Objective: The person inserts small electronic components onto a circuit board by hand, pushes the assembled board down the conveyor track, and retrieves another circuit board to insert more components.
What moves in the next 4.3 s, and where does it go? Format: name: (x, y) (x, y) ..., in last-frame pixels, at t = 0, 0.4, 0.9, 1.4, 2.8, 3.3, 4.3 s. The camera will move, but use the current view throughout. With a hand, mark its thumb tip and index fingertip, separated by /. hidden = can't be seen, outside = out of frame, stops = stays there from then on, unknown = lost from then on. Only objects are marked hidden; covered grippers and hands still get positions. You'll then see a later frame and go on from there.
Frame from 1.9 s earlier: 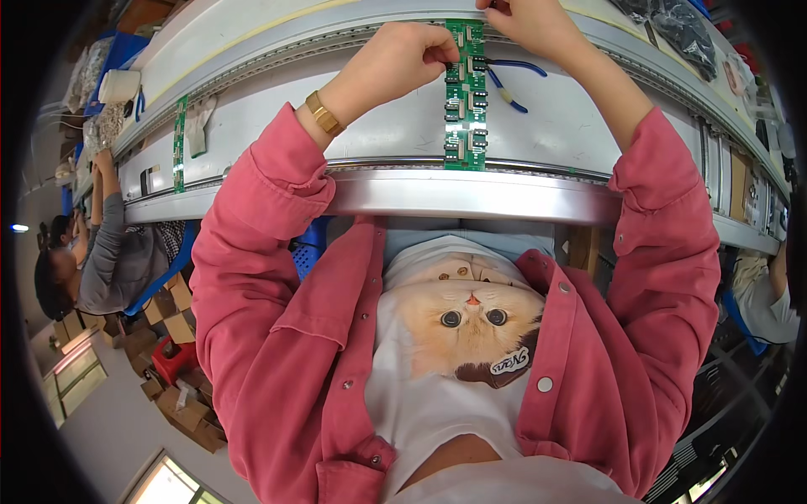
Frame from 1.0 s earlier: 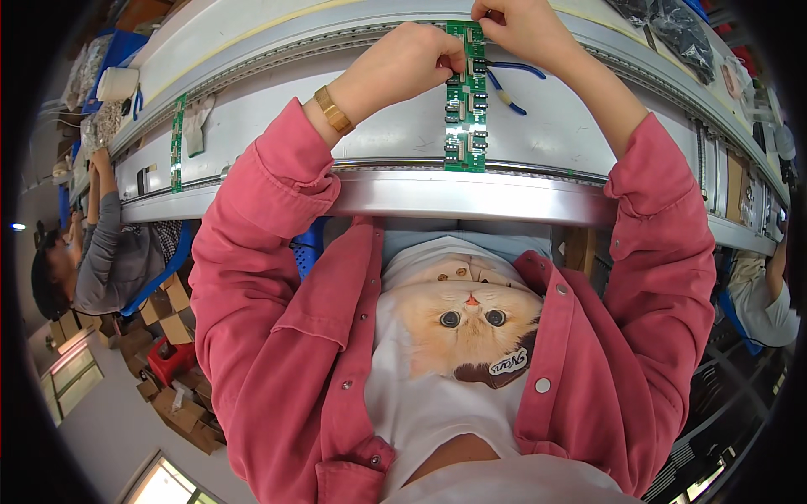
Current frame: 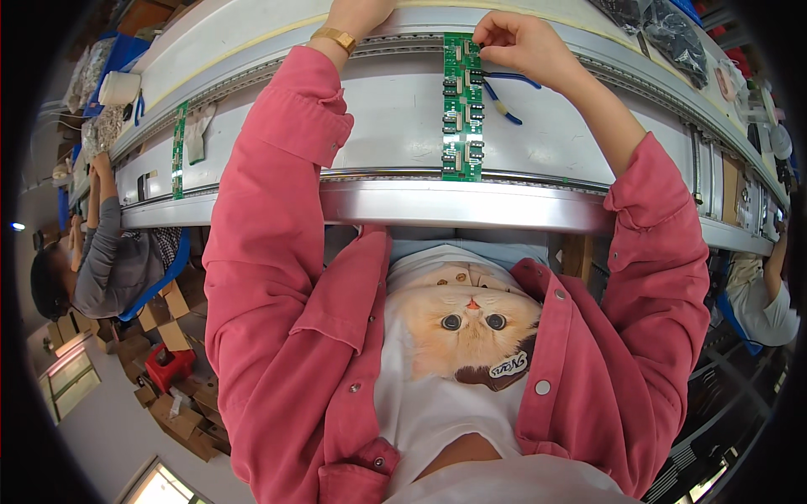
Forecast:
left hand: outside (388, 5)/(393, 5) (438, 46)/(452, 45) (426, 49)/(436, 50) (435, 57)/(439, 50) (440, 50)/(443, 42) (439, 57)/(442, 48)
right hand: (484, 51)/(474, 44) (488, 52)/(474, 42) (489, 47)/(480, 43) (487, 45)/(475, 38) outside outside (491, 29)/(485, 25)

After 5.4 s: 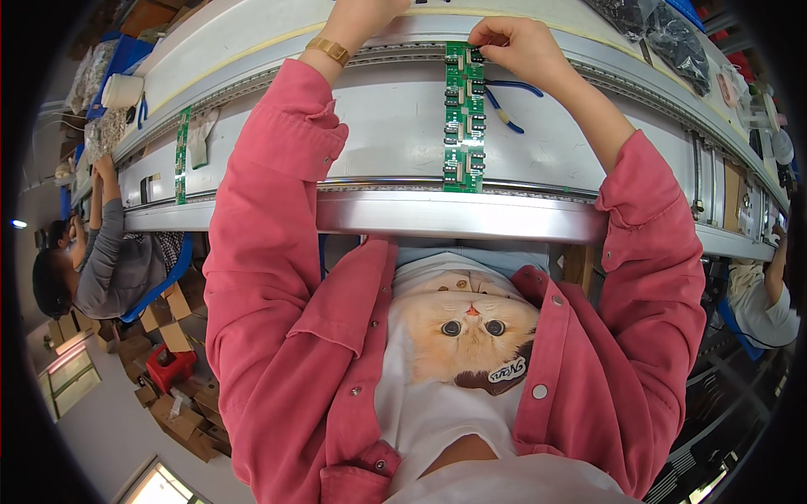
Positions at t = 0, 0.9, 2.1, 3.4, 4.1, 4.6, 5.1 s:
green circuit board strip: (464, 117) (464, 117) (464, 117) (464, 116) (474, 110) (524, 112) (542, 115)
green circuit board strip: (182, 155) (182, 155) (182, 155) (205, 138) (260, 126) (316, 122) (358, 120)
left hand: (376, 4)/(378, 4) (437, 57)/(447, 52) (395, 62)/(395, 43) (212, 160)/(199, 161) (272, 150)/(249, 147) (325, 157)/(312, 136) (371, 170)/(353, 137)
right hand: (486, 51)/(474, 47) (492, 49)/(479, 50) (489, 60)/(474, 53) (459, 116)/(467, 54) (470, 140)/(460, 55) (524, 145)/(526, 62) (529, 143)/(556, 76)

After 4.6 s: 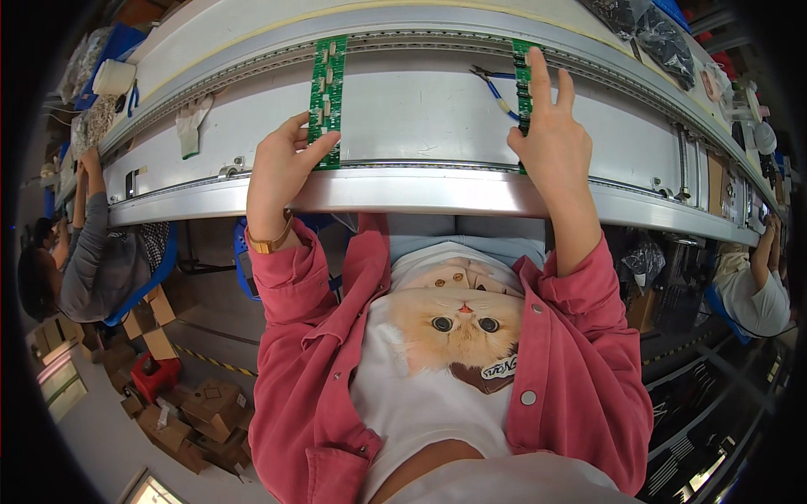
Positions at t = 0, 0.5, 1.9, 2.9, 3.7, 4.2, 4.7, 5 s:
green circuit board strip: (526, 101) (542, 104) (543, 106) (560, 111) (636, 131) (680, 154) (705, 158) (711, 158)
green circuit board strip: (327, 101) (373, 98) (379, 98) stops
left hand: (332, 139)/(315, 120) (379, 152)/(359, 121) (387, 151)/(358, 128) (386, 156)/(357, 129) (375, 159)/(349, 132) (398, 163)/(364, 141) (387, 152)/(353, 128) (389, 147)/(363, 121)
right hand: (526, 131)/(532, 53) (531, 130)/(558, 67) (533, 104)/(564, 66) (552, 108)/(583, 67) (630, 130)/(652, 93) (677, 153)/(694, 122) (704, 166)/(719, 147) (709, 171)/(723, 157)

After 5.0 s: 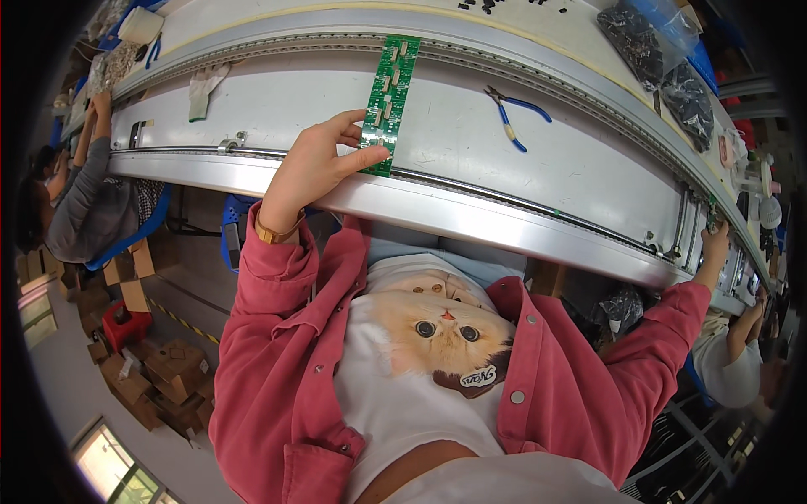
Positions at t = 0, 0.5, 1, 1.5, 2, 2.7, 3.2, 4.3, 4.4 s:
green circuit board strip: (711, 222) (712, 228) (713, 245) (713, 245) (713, 245) (713, 245) hidden hidden hidden
green circuit board strip: (387, 103) (404, 106) (459, 127) stops
left hand: (385, 154)/(367, 122) (395, 169)/(380, 132) (390, 100)/(382, 104) (386, 102)/(385, 105) (411, 104)/(412, 107) (443, 112)/(443, 118) (431, 108)/(424, 114) (477, 71)/(486, 70) (456, 119)/(464, 117)
right hand: (706, 233)/(724, 222) (709, 190)/(724, 179) (574, 28)/(559, 3) (567, 22)/(559, 14) (503, 118)/(492, 111) (527, 144)/(515, 134) (508, 179)/(499, 166) (508, 181)/(496, 161) (512, 180)/(502, 160)

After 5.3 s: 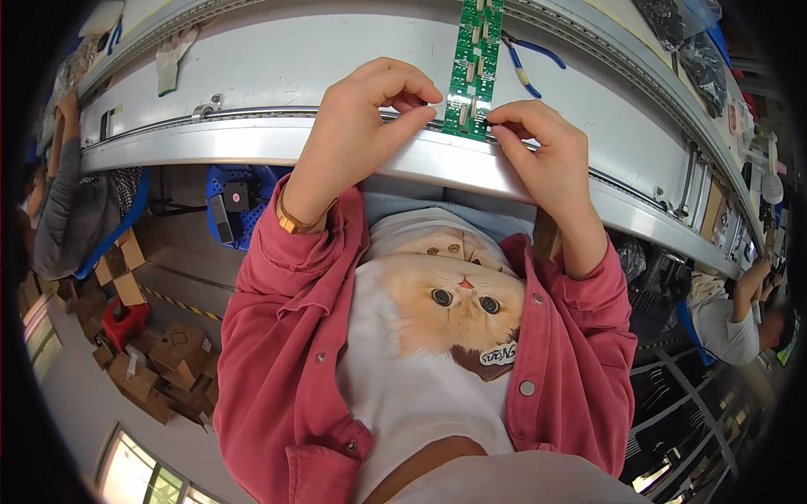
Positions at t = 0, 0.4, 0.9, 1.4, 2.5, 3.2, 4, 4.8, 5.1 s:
small black capacitor: hidden (431, 107) (437, 111) (447, 115) (451, 113) stops
small black capacitor: hidden hidden hidden hidden hidden hidden (584, 78) (501, 97) (486, 99)
left hand: (418, 116)/(432, 100) (420, 122)/(435, 104) (422, 123)/(438, 108) (430, 125)/(448, 107) (439, 115)/(448, 110) (427, 68)/(440, 50) outside (431, 118)/(450, 109) (422, 117)/(439, 104)
right hand: (502, 133)/(494, 117) (506, 124)/(498, 110) (497, 117)/(486, 104) (522, 113)/(504, 95) outside outside (586, 82)/(563, 58) (504, 105)/(494, 84) (504, 102)/(487, 92)

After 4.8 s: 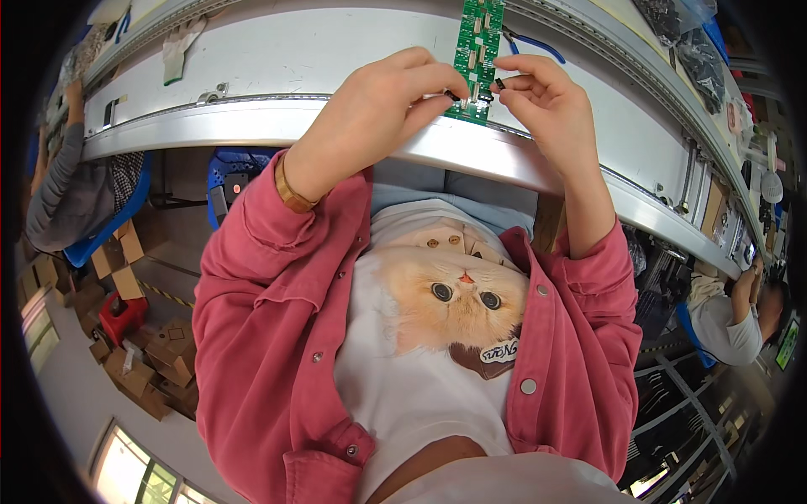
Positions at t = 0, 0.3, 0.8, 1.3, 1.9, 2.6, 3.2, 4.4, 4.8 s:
small black capacitor: (499, 83) (486, 85) stops
left hand: (431, 101)/(450, 92) (422, 100)/(439, 88) (424, 106)/(434, 94) (438, 108)/(447, 101) (437, 111)/(445, 106) outside outside (448, 51)/(462, 46) (446, 55)/(461, 49)
right hand: (503, 92)/(493, 72) (503, 90)/(486, 80) (499, 89)/(486, 82) (504, 92)/(487, 86) (549, 38)/(541, 32) outside (505, 64)/(495, 54) outside outside

